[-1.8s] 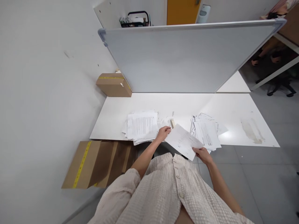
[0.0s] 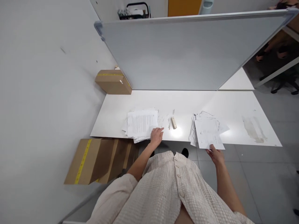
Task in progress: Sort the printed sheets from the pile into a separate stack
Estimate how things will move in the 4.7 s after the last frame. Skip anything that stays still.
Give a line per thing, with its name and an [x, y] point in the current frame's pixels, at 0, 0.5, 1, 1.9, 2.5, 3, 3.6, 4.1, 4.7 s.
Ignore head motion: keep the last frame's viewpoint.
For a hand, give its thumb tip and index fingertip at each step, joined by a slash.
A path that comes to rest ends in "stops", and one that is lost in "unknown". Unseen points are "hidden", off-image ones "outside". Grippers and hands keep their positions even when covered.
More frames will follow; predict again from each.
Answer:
white printed sheets: [144, 123] [144, 124] [148, 127] [171, 132] [167, 133] [167, 131] [174, 129] stops
left hand: [162, 132]/[164, 128] [154, 135]/[154, 132] [153, 135]/[154, 133] [152, 136]/[152, 133] [150, 133]/[152, 132] [161, 139]/[159, 134] [163, 129]/[164, 128] stops
right hand: [211, 146]/[212, 147] [185, 139]/[185, 139] [166, 129]/[163, 133] [177, 131]/[176, 130] [173, 129]/[171, 129] [173, 133]/[171, 129] [180, 131]/[178, 128] [180, 130]/[179, 129] [181, 129]/[180, 128]

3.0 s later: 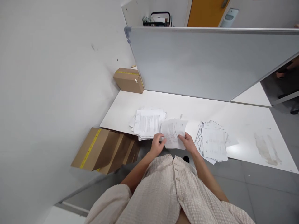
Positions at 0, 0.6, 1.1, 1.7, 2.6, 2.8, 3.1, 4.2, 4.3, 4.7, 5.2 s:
white printed sheets: [173, 133] [181, 133] [180, 133] [182, 132] [184, 141] [182, 140] [180, 138] [194, 141] [194, 141] [195, 141] [217, 144]
left hand: [166, 139]/[165, 135] [170, 131]/[171, 130] [170, 130]/[171, 128] [171, 130]/[172, 129] [170, 133]/[172, 132] [169, 132]/[170, 131] [170, 131]/[171, 133] [175, 135]/[181, 131] [175, 135]/[181, 131] [174, 136]/[181, 131] [165, 133]/[166, 128]
right hand: [180, 136]/[178, 132] [186, 136]/[185, 132] [187, 134]/[185, 133] [187, 133]/[186, 133] [194, 147]/[191, 141] [192, 145]/[190, 142] [191, 143]/[189, 141] [194, 152]/[196, 154] unknown

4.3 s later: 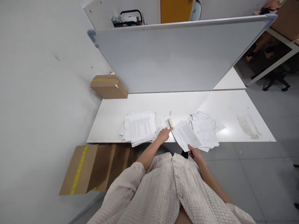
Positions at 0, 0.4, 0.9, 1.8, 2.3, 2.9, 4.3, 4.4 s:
white printed sheets: [186, 135] [187, 135] [207, 132] stops
white printed sheets: hidden hidden [142, 127] [141, 127] [155, 134] [164, 134] [170, 136] [170, 135]
left hand: [167, 133]/[172, 128] [167, 134]/[172, 128] [156, 134]/[157, 129] [148, 136]/[149, 137] [159, 144]/[161, 142] [144, 137]/[146, 137] [161, 135]/[163, 134] [162, 136]/[164, 134]

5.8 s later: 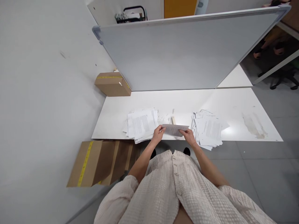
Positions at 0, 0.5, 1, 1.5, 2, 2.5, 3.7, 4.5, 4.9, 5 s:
white printed sheets: [175, 130] [179, 125] [178, 131] [177, 133] [189, 140] [189, 137] [203, 131] [208, 132] stops
white printed sheets: hidden hidden hidden hidden [143, 124] [143, 124] [143, 124] [141, 124] [150, 122] [159, 130]
left hand: [165, 128]/[166, 128] [165, 131]/[167, 129] [163, 129]/[165, 128] [164, 131]/[165, 130] [170, 129]/[172, 127] [171, 130]/[174, 126] [170, 131]/[173, 126] [149, 132]/[150, 131] [154, 135]/[156, 133] [165, 142]/[167, 141]
right hand: [180, 130]/[179, 129] [185, 129]/[184, 126] [187, 133]/[186, 133] [185, 137]/[185, 138] [196, 148]/[196, 148] [191, 147]/[193, 147] [201, 142]/[202, 141] [185, 140]/[186, 142] [173, 132]/[169, 135] [168, 130]/[166, 132]

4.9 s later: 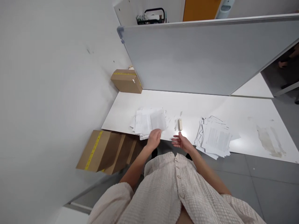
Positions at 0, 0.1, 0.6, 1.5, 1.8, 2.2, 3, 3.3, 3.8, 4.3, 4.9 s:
white printed sheets: [158, 121] [166, 130] [168, 137] [175, 135] [170, 132] [173, 129] [176, 132] [178, 132] [178, 134] [178, 130] [178, 131]
left hand: [160, 134]/[162, 132] [170, 143]/[172, 142] [175, 150]/[177, 151] [155, 128]/[156, 128] [174, 144]/[177, 143] [170, 133]/[167, 123] [171, 130]/[173, 130] [169, 129]/[170, 128] [171, 130]/[173, 129] [170, 128]/[173, 127] [169, 124]/[169, 125]
right hand: [179, 134]/[174, 137] [174, 131]/[172, 133] [174, 140]/[175, 142] [180, 132]/[178, 132] [178, 129]/[175, 131] [183, 133]/[181, 133] [180, 133]/[179, 132] [186, 130]/[183, 129] [185, 134]/[183, 133] [185, 132]/[184, 131] [186, 134]/[185, 135]

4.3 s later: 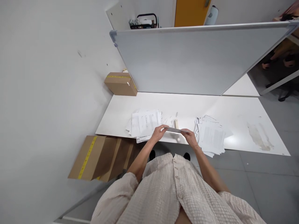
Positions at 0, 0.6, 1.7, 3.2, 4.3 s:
white printed sheets: [174, 131] [174, 132] [187, 138] [208, 136] [208, 135]
white printed sheets: hidden [146, 123] [146, 123] [149, 123] [174, 133]
left hand: [167, 129]/[169, 128] [165, 126]/[166, 126] [173, 133]/[176, 129] [154, 134]/[155, 134] [153, 135]/[153, 131]
right hand: [181, 132]/[180, 132] [182, 135]/[181, 135] [194, 144]/[193, 144] [198, 137]/[201, 135] [177, 134]/[177, 133]

